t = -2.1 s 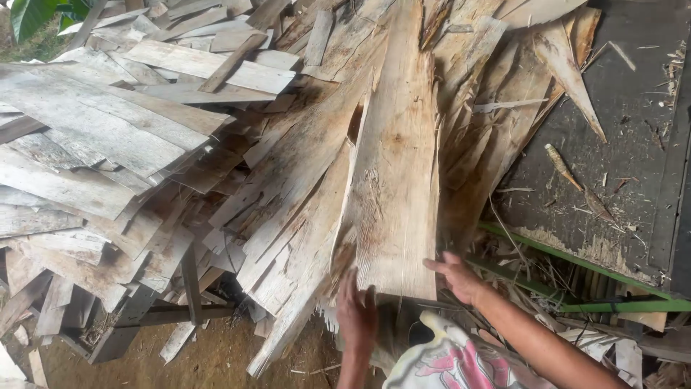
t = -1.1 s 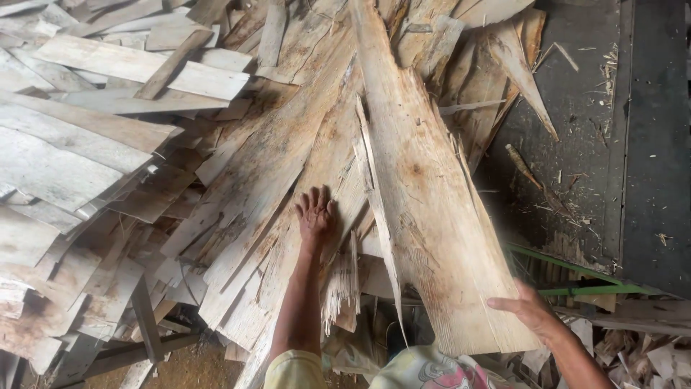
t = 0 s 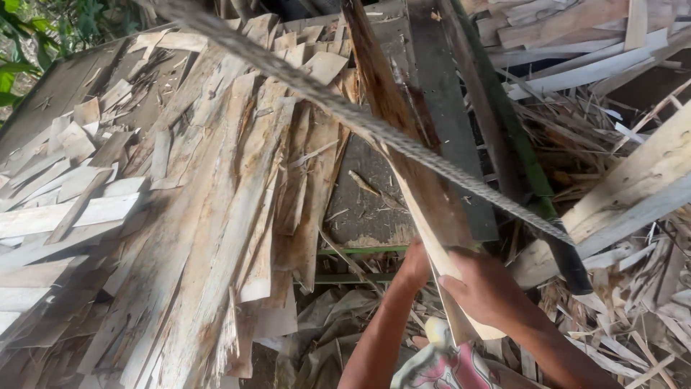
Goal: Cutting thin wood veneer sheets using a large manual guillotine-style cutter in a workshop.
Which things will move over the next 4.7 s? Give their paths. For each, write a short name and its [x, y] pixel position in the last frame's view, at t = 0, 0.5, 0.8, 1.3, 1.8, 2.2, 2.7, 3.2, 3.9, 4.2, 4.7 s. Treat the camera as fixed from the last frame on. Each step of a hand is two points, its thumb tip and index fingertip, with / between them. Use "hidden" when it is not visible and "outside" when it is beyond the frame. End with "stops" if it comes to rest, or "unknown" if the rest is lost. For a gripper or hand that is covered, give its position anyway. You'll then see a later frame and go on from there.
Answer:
wide tapered tan veneer sheet: [416, 173] [438, 186] [434, 185] [439, 189] [446, 178] [462, 174] [456, 166] [454, 139] [460, 144] [457, 139] [434, 152]
green guillotine blade arm with handle: [499, 130] [499, 130] [499, 130] [499, 130] [499, 130] [499, 130] [515, 125] [504, 124] [510, 146] [504, 147] [506, 124]
left hand: [436, 237]/[442, 234] [434, 279]/[448, 275] [436, 294]/[437, 285] [440, 299]/[440, 281] [440, 299]/[441, 288] [438, 309]/[443, 302] [437, 293]/[441, 286] [449, 245]/[448, 249] [455, 244]/[453, 241] [447, 246]/[444, 244] [417, 271]/[384, 251]
right hand: [438, 279]/[442, 259] [460, 306]/[461, 279] [566, 289]/[545, 284] [479, 288]/[470, 286] [486, 336]/[491, 292] [489, 294]/[489, 294] [596, 255]/[561, 258] [541, 269]/[552, 240] [536, 287]/[550, 273] [524, 291]/[535, 275] [534, 275]/[551, 262]

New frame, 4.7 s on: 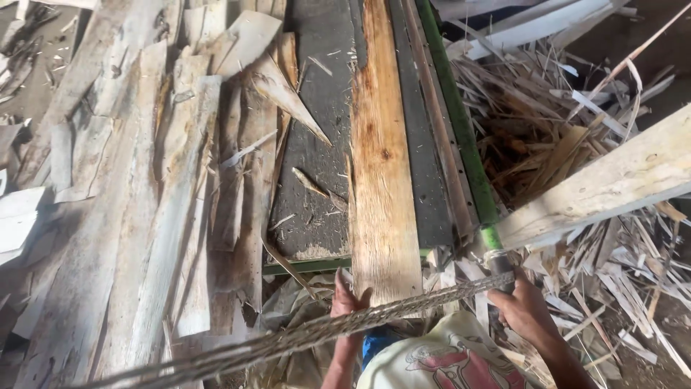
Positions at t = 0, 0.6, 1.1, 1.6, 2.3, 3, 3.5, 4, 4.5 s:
wide tapered tan veneer sheet: [382, 157] [376, 153] [383, 166] [396, 164] [407, 141] [408, 118] [407, 125] [407, 126] [380, 141]
left hand: [371, 288]/[336, 270] [428, 266]/[396, 241] [368, 268]/[369, 250] [395, 275]/[383, 251] [411, 264]/[397, 240] [409, 218]/[398, 190] [408, 216]/[395, 192] [407, 217]/[399, 194] [369, 254]/[367, 233]
right hand: [485, 291]/[501, 274] [488, 286]/[502, 268] [486, 285]/[501, 266] [490, 283]/[503, 258] [488, 284]/[503, 258] [492, 288]/[505, 263] [489, 287]/[509, 263] [480, 295]/[494, 277] [489, 286]/[501, 268]

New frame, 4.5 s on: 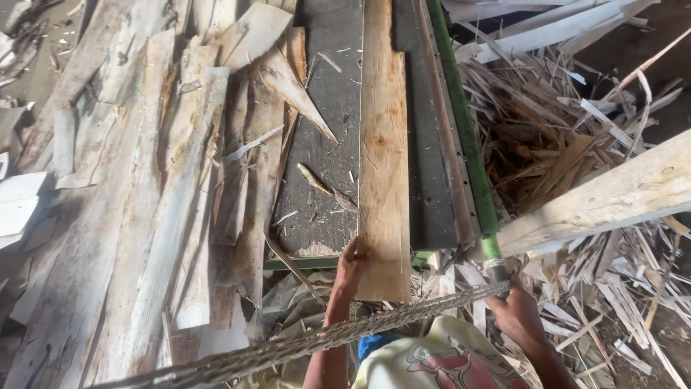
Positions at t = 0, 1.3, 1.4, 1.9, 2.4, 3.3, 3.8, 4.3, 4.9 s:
wide tapered tan veneer sheet: [383, 140] [339, 163] [331, 177] [284, 221] [208, 244] [242, 199] [256, 188] [260, 207] [252, 198]
green guillotine blade arm with handle: [457, 130] [465, 134] [468, 133] [462, 134] [464, 138] [465, 148] [470, 131] [459, 148] [477, 142]
left hand: [368, 258]/[365, 235] [337, 290]/[324, 283] [296, 304]/[292, 296] [256, 275]/[268, 263] [169, 283]/[174, 278] [212, 211]/[209, 211] [216, 205]/[215, 200] [230, 217]/[238, 211] [211, 212]/[219, 210]
right hand: [489, 297]/[502, 278] [495, 301]/[513, 281] [496, 302]/[513, 283] [503, 305]/[518, 289] [502, 309]/[510, 288] [503, 298]/[516, 280] [521, 285]/[526, 272] [497, 290]/[508, 278] [538, 271]/[518, 254]

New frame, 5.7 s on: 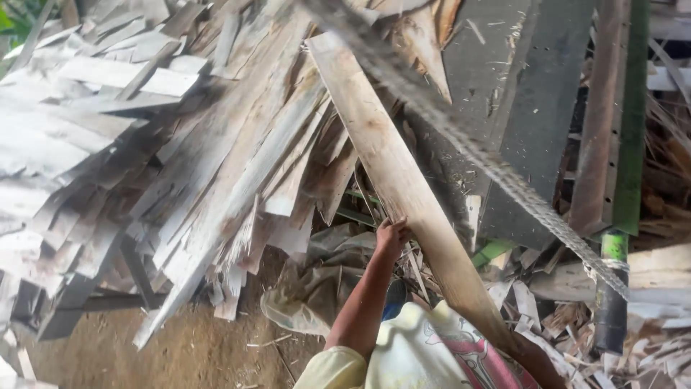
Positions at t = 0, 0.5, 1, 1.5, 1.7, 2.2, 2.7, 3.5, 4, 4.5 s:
wide tapered tan veneer sheet: [405, 194] [342, 170] [94, 152] outside stops
long narrow pale veneer strip: [254, 178] [254, 178] [254, 178] [254, 178] [254, 178] [262, 145] [260, 144] [265, 132] [273, 135] [273, 135]
narrow wavy-edged tan veneer sheet: [243, 146] [243, 146] [243, 146] [243, 146] [243, 146] [243, 146] [243, 146] [243, 146] [243, 146] [261, 154]
left hand: [404, 216]/[402, 218] [347, 209]/[350, 204] [129, 224]/[141, 207] [269, 228]/[271, 223] [259, 226]/[259, 218] [230, 219]/[211, 206] [218, 230]/[199, 211] [229, 206]/[221, 194] [232, 207]/[216, 197] [207, 214]/[195, 215]
right hand: [504, 343]/[504, 331] [495, 322]/[488, 306] [151, 173]/[149, 147] [290, 229]/[288, 223] [312, 238]/[312, 230] [312, 244]/[315, 235] [304, 251]/[306, 245] [287, 235]/[293, 228] [285, 229]/[293, 221] [284, 239]/[291, 236]

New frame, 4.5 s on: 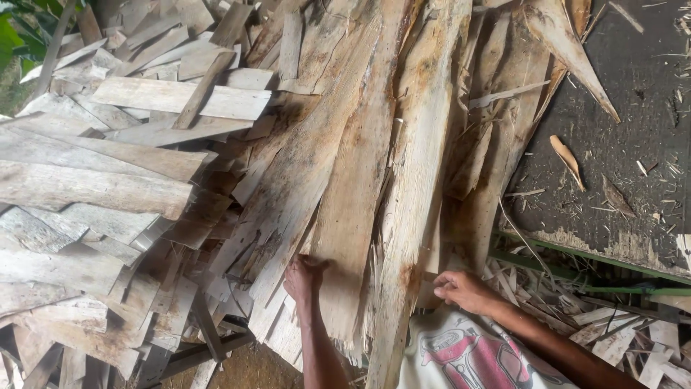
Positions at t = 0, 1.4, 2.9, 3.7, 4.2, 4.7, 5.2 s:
narrow wavy-edged tan veneer sheet: [356, 178] outside outside outside outside outside outside
left hand: [331, 260]/[312, 260] [648, 321]/[640, 307] outside outside outside outside outside/[662, 229]
right hand: [437, 292]/[437, 285] [667, 299]/[680, 281] outside outside outside outside outside

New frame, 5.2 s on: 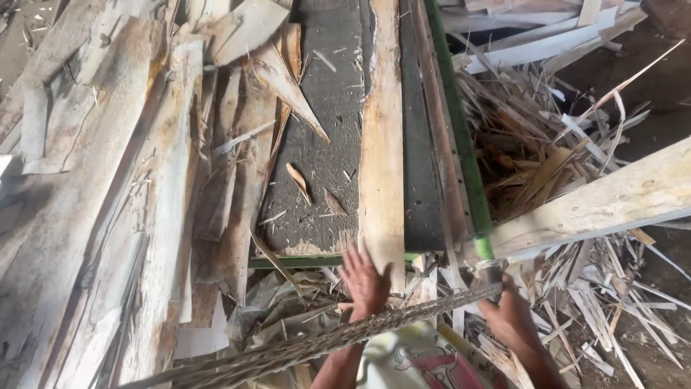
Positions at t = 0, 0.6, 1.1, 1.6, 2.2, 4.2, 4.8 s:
narrow wavy-edged tan veneer sheet: [382, 140] [396, 139] [408, 152] [420, 156] [420, 157] [216, 239] hidden
left hand: [390, 261]/[359, 236] [382, 251]/[383, 231] [415, 295]/[399, 265] [424, 293]/[404, 259] [424, 276]/[410, 243] [320, 336]/[308, 321] outside
right hand: [479, 300]/[498, 275] [482, 297]/[500, 268] [491, 294]/[504, 267] [477, 293]/[495, 272] [482, 290]/[497, 268] [445, 317]/[430, 310] [279, 366]/[276, 348]

